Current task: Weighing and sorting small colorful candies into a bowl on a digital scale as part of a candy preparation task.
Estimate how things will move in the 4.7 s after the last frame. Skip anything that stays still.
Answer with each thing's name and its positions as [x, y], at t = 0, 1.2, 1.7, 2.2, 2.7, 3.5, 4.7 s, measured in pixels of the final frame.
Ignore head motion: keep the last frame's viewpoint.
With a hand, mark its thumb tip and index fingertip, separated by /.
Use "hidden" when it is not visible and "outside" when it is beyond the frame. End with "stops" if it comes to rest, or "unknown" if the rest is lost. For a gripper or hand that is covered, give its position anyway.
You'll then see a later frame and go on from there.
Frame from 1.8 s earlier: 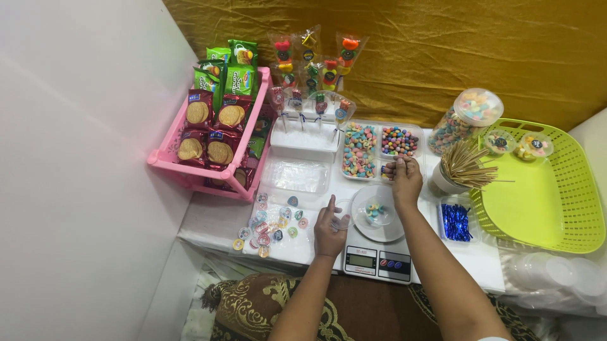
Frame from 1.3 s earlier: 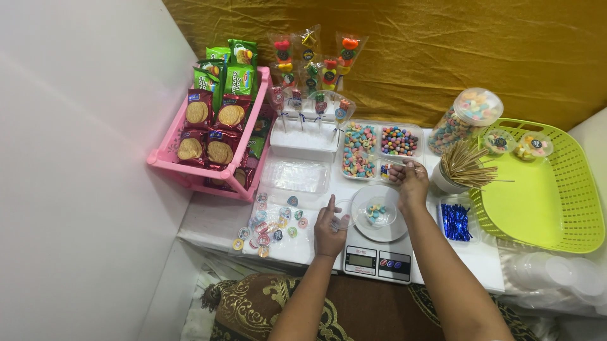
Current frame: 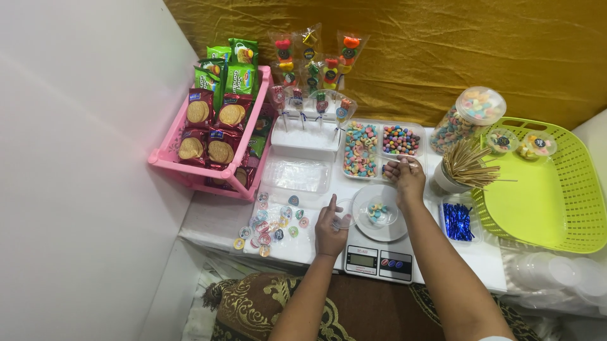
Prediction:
clear plastic spoon: [385, 159] [406, 175] [408, 203] [398, 166] [380, 160] [374, 162] [397, 171]
right hand: [407, 159]/[401, 157] [443, 173]/[435, 173] [434, 192]/[428, 193] [428, 166]/[420, 165] [398, 162]/[393, 160] [386, 161]/[383, 162] [433, 168]/[425, 168]

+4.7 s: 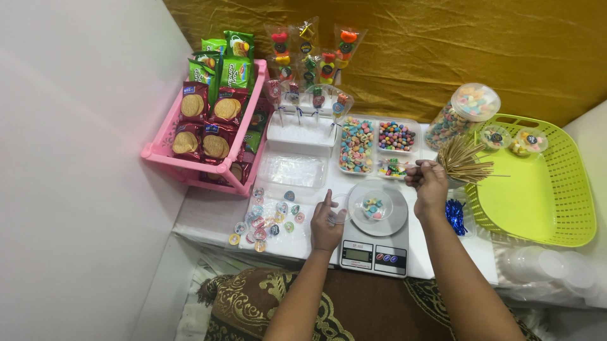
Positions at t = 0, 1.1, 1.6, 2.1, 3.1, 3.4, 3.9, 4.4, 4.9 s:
clear plastic spoon: [393, 166] [394, 162] [382, 156] [385, 161] [410, 197] [394, 202] [401, 173] [376, 148] [377, 150]
right hand: [428, 163]/[421, 163] [420, 162]/[412, 163] [408, 154]/[401, 153] [414, 160]/[408, 158] [434, 186]/[427, 189] [409, 192]/[402, 195] [424, 170]/[415, 173] [388, 149]/[383, 147] [397, 146]/[391, 147]

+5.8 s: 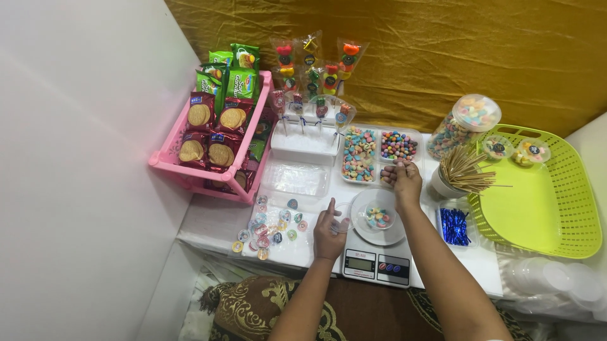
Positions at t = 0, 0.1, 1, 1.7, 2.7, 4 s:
clear plastic spoon: [381, 162] [382, 164] [417, 208] [408, 200] [381, 170] [409, 214]
right hand: [403, 162]/[397, 161] [405, 164]/[399, 162] [449, 203]/[441, 205] [442, 195]/[432, 197] [410, 171]/[403, 169] [441, 210]/[433, 212]

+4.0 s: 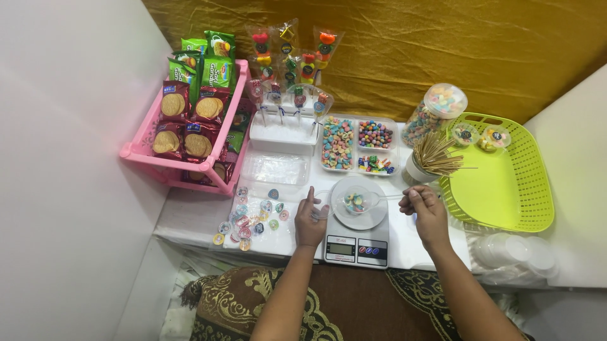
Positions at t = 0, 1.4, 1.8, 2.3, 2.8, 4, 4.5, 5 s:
clear plastic spoon: [385, 197] [359, 150] [364, 160] [386, 185] [371, 193] [357, 150] [359, 157] [375, 164]
right hand: [414, 191]/[407, 193] [377, 151]/[371, 151] [393, 159]/[386, 158] [412, 175]/[406, 177] [384, 188]/[379, 191] [378, 147]/[372, 148] [385, 157]/[379, 155] [405, 160]/[398, 160]

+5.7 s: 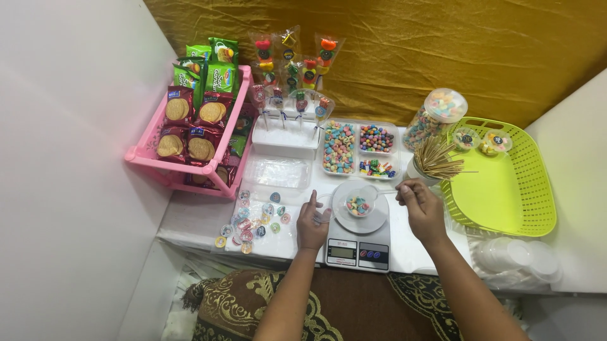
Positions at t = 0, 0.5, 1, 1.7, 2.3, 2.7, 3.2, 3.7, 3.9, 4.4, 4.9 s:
clear plastic spoon: [383, 192] [366, 162] [355, 155] [357, 160] [384, 177] [392, 197] [372, 159] [352, 148] [351, 156] stops
right hand: [403, 187]/[396, 189] [389, 159]/[382, 159] [375, 152]/[369, 153] [382, 158]/[377, 157] [417, 176]/[410, 174] [418, 189]/[413, 190] [392, 158]/[386, 157] [367, 149]/[364, 147] [368, 157]/[365, 156] [360, 162]/[356, 160] [363, 159]/[361, 158]

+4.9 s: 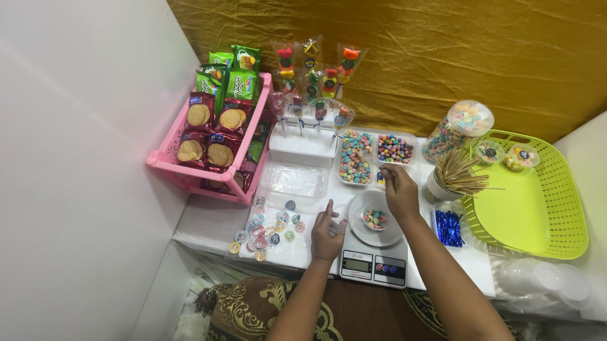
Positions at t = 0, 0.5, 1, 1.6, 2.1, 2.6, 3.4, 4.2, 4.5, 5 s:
clear plastic spoon: [371, 168] [372, 169] [376, 170] [378, 173] [407, 194] [403, 203] [378, 161] [387, 173] [406, 191] [398, 201]
right hand: [384, 171]/[381, 169] [388, 168]/[383, 168] [400, 171]/[393, 169] [409, 174]/[403, 172] [441, 190]/[434, 191] [425, 191]/[416, 196] [398, 160]/[394, 159] [422, 173]/[415, 171] [438, 181]/[431, 183] [412, 194]/[405, 197]

